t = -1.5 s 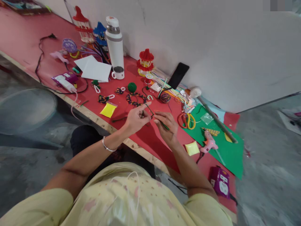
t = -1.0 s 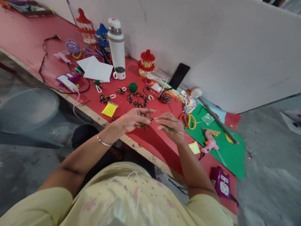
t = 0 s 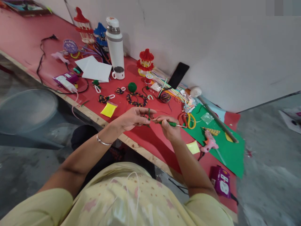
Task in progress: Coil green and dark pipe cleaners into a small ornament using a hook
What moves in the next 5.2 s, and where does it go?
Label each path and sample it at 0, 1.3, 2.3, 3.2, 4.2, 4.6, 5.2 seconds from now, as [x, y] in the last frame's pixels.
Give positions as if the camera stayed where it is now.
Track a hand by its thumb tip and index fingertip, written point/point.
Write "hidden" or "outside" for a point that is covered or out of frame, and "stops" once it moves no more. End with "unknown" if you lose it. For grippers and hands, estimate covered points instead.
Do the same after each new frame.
green-handled crochet hook: [171, 124] [173, 121] [171, 124] [172, 120] stops
dark green yarn crochet piece: [149, 119] [155, 112] [154, 113] [155, 112] [155, 111] [155, 111] [151, 114]
left hand: [151, 124]/[156, 114] [157, 116]/[155, 105] [157, 115]/[156, 106] [157, 115]/[155, 104] [158, 115]/[157, 104] [158, 113]/[156, 103] [155, 115]/[155, 106]
right hand: [162, 121]/[158, 120] [164, 115]/[162, 112] [162, 118]/[159, 116] [165, 117]/[162, 114] [166, 114]/[163, 113] [166, 114]/[163, 112] [165, 117]/[161, 114]

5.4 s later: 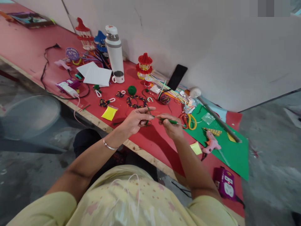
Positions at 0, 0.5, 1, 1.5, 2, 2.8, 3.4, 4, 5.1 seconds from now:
green-handled crochet hook: [170, 121] [170, 119] [171, 119] [171, 119] [173, 123] [174, 134] [168, 126] [172, 122] [168, 128]
left hand: [154, 118]/[155, 110] [156, 117]/[154, 107] [156, 116]/[154, 107] [155, 116]/[153, 107] [151, 118]/[154, 111] [146, 124]/[155, 121] [152, 123]/[155, 115] [154, 117]/[154, 111] [157, 120]/[156, 114]
right hand: [164, 121]/[161, 117] [165, 117]/[162, 115] [165, 116]/[162, 114] [165, 117]/[162, 114] [161, 124]/[159, 119] [159, 134]/[154, 132] [158, 125]/[154, 122] [164, 120]/[160, 116] [161, 126]/[159, 122]

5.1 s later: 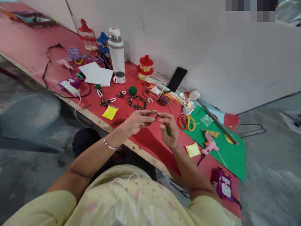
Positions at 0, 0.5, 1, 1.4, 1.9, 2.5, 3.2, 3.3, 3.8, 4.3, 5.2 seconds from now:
green-handled crochet hook: [168, 128] [174, 123] [174, 124] [176, 124] [176, 127] [163, 132] [164, 130] [163, 130] [170, 130] [172, 129] [173, 129]
dark green yarn crochet piece: [156, 116] [154, 119] [153, 122] [153, 124] [154, 123] [153, 115] [155, 113] [155, 113] [152, 116] stops
left hand: [157, 120]/[156, 114] [154, 121]/[156, 116] [152, 124]/[156, 119] [152, 125]/[155, 122] [153, 125]/[154, 121] [155, 118]/[153, 114] [157, 114]/[155, 110] [157, 114]/[154, 111] [151, 119]/[153, 114] [149, 121]/[151, 117] [154, 120]/[154, 113]
right hand: [161, 126]/[159, 122] [170, 121]/[164, 121] [170, 122]/[164, 124] [171, 123]/[165, 126] [167, 126]/[163, 130] [155, 126]/[152, 124] [157, 125]/[154, 122] [156, 125]/[154, 122] [157, 128]/[155, 123] [159, 130]/[156, 125] [160, 129]/[157, 124]

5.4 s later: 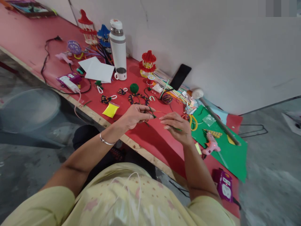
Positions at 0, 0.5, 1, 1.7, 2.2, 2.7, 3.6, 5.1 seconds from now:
green-handled crochet hook: [176, 129] [176, 124] [175, 125] [165, 115] [163, 114] [168, 121] [161, 120] [166, 123]
dark green yarn crochet piece: [154, 116] [156, 117] [158, 113] [153, 94] [141, 94] [146, 97] [148, 94] [144, 101]
left hand: [155, 118]/[155, 112] [157, 117]/[156, 113] [160, 116]/[158, 109] [154, 96]/[152, 92] [140, 98]/[142, 93] [144, 99]/[146, 94] [147, 96]/[147, 84] [145, 102]/[148, 94]
right hand: [162, 128]/[159, 123] [169, 123]/[162, 121] [164, 121]/[161, 116] [154, 108]/[154, 100] [150, 112]/[148, 103] [152, 113]/[149, 107] [149, 111]/[148, 104] [153, 117]/[149, 111]

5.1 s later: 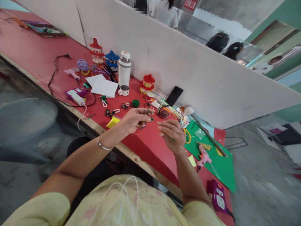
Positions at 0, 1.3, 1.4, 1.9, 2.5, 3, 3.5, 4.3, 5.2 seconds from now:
green-handled crochet hook: [170, 137] [173, 132] [173, 130] [171, 139] [171, 131] [172, 129] [173, 130] [172, 129] [177, 130]
dark green yarn crochet piece: [152, 119] [152, 120] [151, 120] [151, 122] [155, 123] [155, 121] [156, 121] [156, 121] [157, 125]
left hand: [153, 121]/[155, 113] [151, 120]/[153, 113] [151, 121]/[153, 113] [150, 122]/[152, 119] [155, 124]/[157, 115] [153, 119]/[155, 114] [156, 122]/[155, 111] [156, 122]/[155, 112] [157, 125]/[157, 116]
right hand: [158, 132]/[157, 128] [164, 127]/[159, 124] [164, 126]/[159, 123] [159, 135]/[156, 130] [164, 127]/[161, 124] [166, 124]/[162, 121] [166, 125]/[162, 123] [169, 126]/[163, 124] [171, 129]/[166, 130]

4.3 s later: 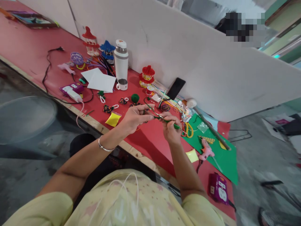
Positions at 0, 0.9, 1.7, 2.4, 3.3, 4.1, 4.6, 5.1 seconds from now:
green-handled crochet hook: [174, 124] [178, 126] [172, 133] [168, 140] [176, 129] [165, 134] [175, 132] [179, 135]
left hand: [156, 118]/[155, 106] [157, 121]/[158, 111] [158, 119]/[155, 108] [158, 120]/[158, 111] [158, 121]/[159, 112] [162, 120]/[159, 109] [156, 121]/[156, 110] [155, 124]/[157, 116]
right hand: [170, 121]/[163, 119] [173, 124]/[167, 125] [161, 127]/[159, 127] [157, 130]/[156, 126] [170, 125]/[164, 123] [156, 126]/[157, 120] [162, 131]/[160, 123] [166, 134]/[164, 128]

